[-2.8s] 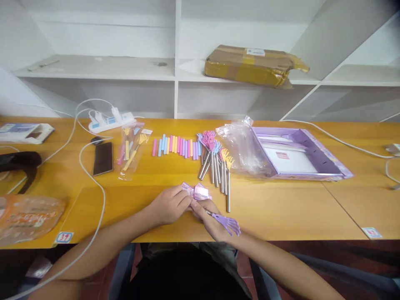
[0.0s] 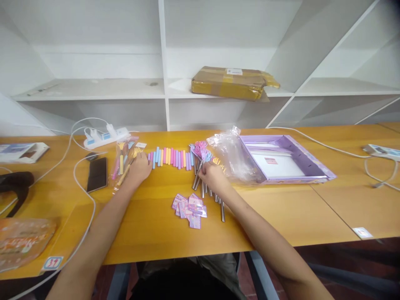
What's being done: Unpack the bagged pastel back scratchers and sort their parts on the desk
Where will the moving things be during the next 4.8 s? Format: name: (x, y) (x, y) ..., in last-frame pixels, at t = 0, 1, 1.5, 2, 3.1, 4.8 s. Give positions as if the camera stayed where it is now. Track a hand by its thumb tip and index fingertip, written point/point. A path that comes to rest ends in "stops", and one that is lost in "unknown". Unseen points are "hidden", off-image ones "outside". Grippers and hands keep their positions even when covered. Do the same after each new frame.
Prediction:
yellow back scratcher: (129, 165) (145, 196) (158, 221) (159, 225) (166, 214) (174, 196)
yellow handle grip: (122, 178) (134, 214) (143, 242) (142, 244) (146, 228) (155, 217)
clear plastic sleeve: (126, 170) (142, 200) (155, 225) (155, 227) (192, 184) (232, 149)
pink and purple label card: (141, 145) (165, 168) (181, 184) (186, 193) (193, 205) hidden
right hand: (202, 170)/(203, 174) (204, 168)/(207, 173) (185, 192)/(188, 179) (195, 187)/(190, 190) (210, 168)/(206, 177) (234, 138)/(236, 141)

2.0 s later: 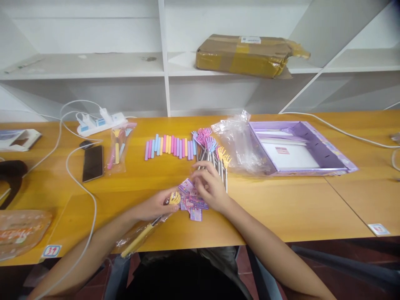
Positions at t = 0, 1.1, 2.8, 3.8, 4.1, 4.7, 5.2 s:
yellow back scratcher: (156, 221) (164, 209) (172, 188) (201, 211) (211, 204) (284, 185) (234, 184)
yellow handle grip: (137, 242) (144, 222) (155, 212) (184, 204) (174, 193) (154, 164) (143, 146)
clear plastic sleeve: (150, 225) (199, 178) (241, 137) hidden hidden hidden hidden
pink and purple label card: (186, 187) (194, 199) hidden hidden hidden hidden hidden
left hand: (184, 206)/(188, 196) (176, 215)/(176, 219) (176, 195)/(183, 194) (185, 205)/(175, 208) (180, 196)/(169, 199) unknown
right hand: (196, 180)/(191, 182) (216, 159)/(210, 170) (242, 124)/(245, 127) (187, 199)/(201, 213) (200, 195)/(214, 209) (266, 172)/(286, 189) (227, 175)/(234, 178)

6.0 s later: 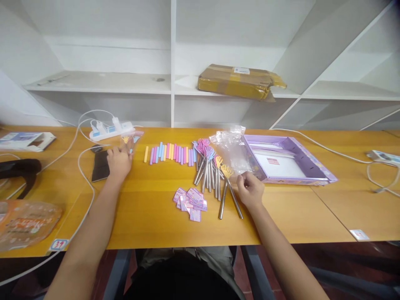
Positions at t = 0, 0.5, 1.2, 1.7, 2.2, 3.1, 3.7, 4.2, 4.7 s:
blue back scratcher: (132, 145) (134, 148) (191, 181) (172, 196) (174, 194) (196, 177) (192, 185) (189, 175) (205, 192)
blue handle grip: (138, 159) (153, 170) (176, 188) (151, 209) (155, 204) (181, 186) (179, 193) (178, 184) (186, 190)
clear plastic sleeve: (132, 147) (134, 148) (192, 181) (170, 197) (172, 195) (203, 171) (227, 142) (229, 147) (230, 150)
pink and purple label card: (139, 134) (140, 135) (209, 174) (198, 178) (199, 179) (198, 205) stops
left hand: (133, 154)/(127, 149) (134, 157)/(127, 149) (181, 189)/(181, 182) (188, 193)/(191, 178) (187, 196)/(194, 180) (187, 196)/(185, 196) (189, 202)/(186, 203) (185, 185)/(181, 195) (189, 192)/(185, 195)
right hand: (239, 176)/(243, 186) (237, 177)/(241, 187) (193, 177)/(195, 174) (201, 173)/(204, 165) (205, 171)/(204, 174) (218, 154)/(208, 158) (220, 153)/(217, 156) unknown

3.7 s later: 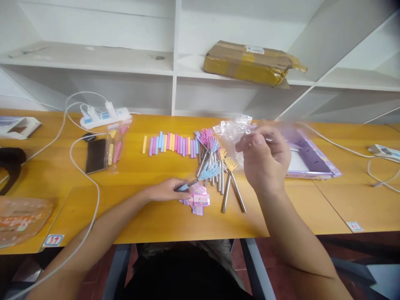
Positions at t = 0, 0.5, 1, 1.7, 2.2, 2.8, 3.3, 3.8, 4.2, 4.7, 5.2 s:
blue back scratcher: (197, 179) (195, 169) (211, 187) (238, 214) (350, 226) (235, 184) stops
blue handle grip: (182, 187) (181, 178) (189, 184) (205, 202) (133, 137) (143, 147) stops
clear plastic sleeve: (250, 132) (243, 137) (239, 141) hidden hidden hidden hidden hidden hidden hidden hidden
pink back scratcher: (120, 141) (120, 141) (120, 141) (120, 141) (120, 141) (120, 141) (120, 136) (141, 132) (205, 171) (184, 185) (183, 183)
pink handle grip: (117, 152) (117, 152) (117, 152) (117, 152) hidden hidden hidden (133, 145) (138, 164) (149, 205) (146, 201)
clear plastic sleeve: (119, 146) (119, 146) (119, 146) (119, 146) (119, 146) (119, 146) (121, 135) (140, 133) (187, 172) (165, 193) (165, 193)
pink and purple label card: (127, 122) (127, 122) (127, 122) (127, 122) (127, 122) (127, 122) (124, 118) (150, 108) (201, 159) (192, 159) (193, 168)
left hand: (193, 197)/(189, 197) (188, 179)/(184, 189) (192, 186)/(188, 189) (203, 202)/(194, 199) (135, 140)/(133, 135) (133, 146)/(136, 143) (122, 147)/(116, 140) (134, 147)/(133, 145) (176, 178)/(178, 171) (181, 183)/(184, 167) (177, 189)/(186, 171)

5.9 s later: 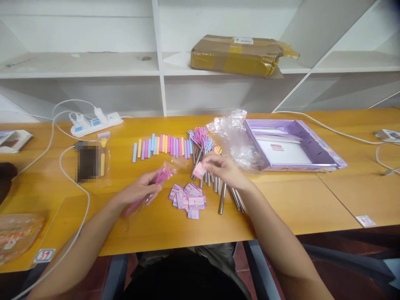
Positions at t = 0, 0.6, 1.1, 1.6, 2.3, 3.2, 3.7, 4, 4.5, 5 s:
pink back scratcher: (150, 189) (175, 196) (183, 186) (180, 177) (202, 203) (226, 216) (245, 211) (363, 232) (229, 180) (229, 185)
pink handle grip: (132, 208) (151, 201) (166, 196) (167, 187) (180, 200) (189, 203) (172, 188) (123, 145) (143, 151) (140, 152)
clear plastic sleeve: (149, 193) (188, 190) (312, 97) (238, 134) (234, 143) hidden hidden hidden hidden hidden
pink and purple label card: (199, 171) (195, 204) (195, 204) (195, 204) hidden hidden hidden hidden hidden hidden
left hand: (163, 187)/(171, 176) (177, 210)/(174, 214) (177, 201)/(171, 205) (171, 186)/(174, 196) (177, 197)/(174, 201) (185, 200)/(176, 202) (166, 183)/(162, 186) (127, 151)/(124, 145) (137, 156)/(139, 151) (141, 155)/(138, 152)
right hand: (200, 167)/(200, 170) (213, 171)/(205, 176) (318, 89)/(306, 102) (237, 118)/(242, 119) unknown

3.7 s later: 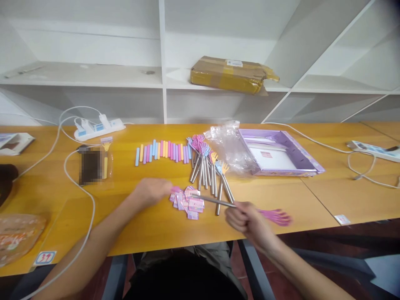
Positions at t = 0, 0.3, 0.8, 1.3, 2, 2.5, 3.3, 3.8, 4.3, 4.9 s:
pink back scratcher: (241, 208) (328, 217) (225, 183) (225, 187) (222, 179) stops
pink handle grip: (174, 190) (127, 149) (145, 155) (142, 156) stops
yellow back scratcher: (106, 161) (106, 161) (106, 161) (106, 161) (108, 156) (125, 159) (155, 210) (155, 207) (154, 200) (187, 179)
clear plastic sleeve: (106, 163) (106, 163) (106, 163) (106, 163) (109, 159) (125, 164) (151, 215) (151, 212) (155, 200) (193, 169)
pink and purple label card: (106, 140) (106, 140) (106, 140) (106, 140) (109, 142) (128, 135) (182, 180) (182, 180) (199, 168) (192, 195)
left hand: (169, 185)/(164, 188) (131, 155)/(128, 149) (140, 160)/(142, 156) (144, 159)/(141, 156) (113, 163)/(103, 157) (129, 162)/(127, 155) (182, 195)/(183, 182) (180, 192)/(181, 179) (177, 189)/(181, 179) (181, 198)/(179, 199)
right hand: (238, 201)/(254, 221) (326, 213)/(327, 230) (220, 174)/(225, 179) (220, 174)/(226, 180) (227, 172)/(235, 183) (228, 169)/(235, 180) (188, 181)/(184, 178) (192, 175)/(191, 171) (199, 168)/(198, 171) (207, 157)/(202, 161)

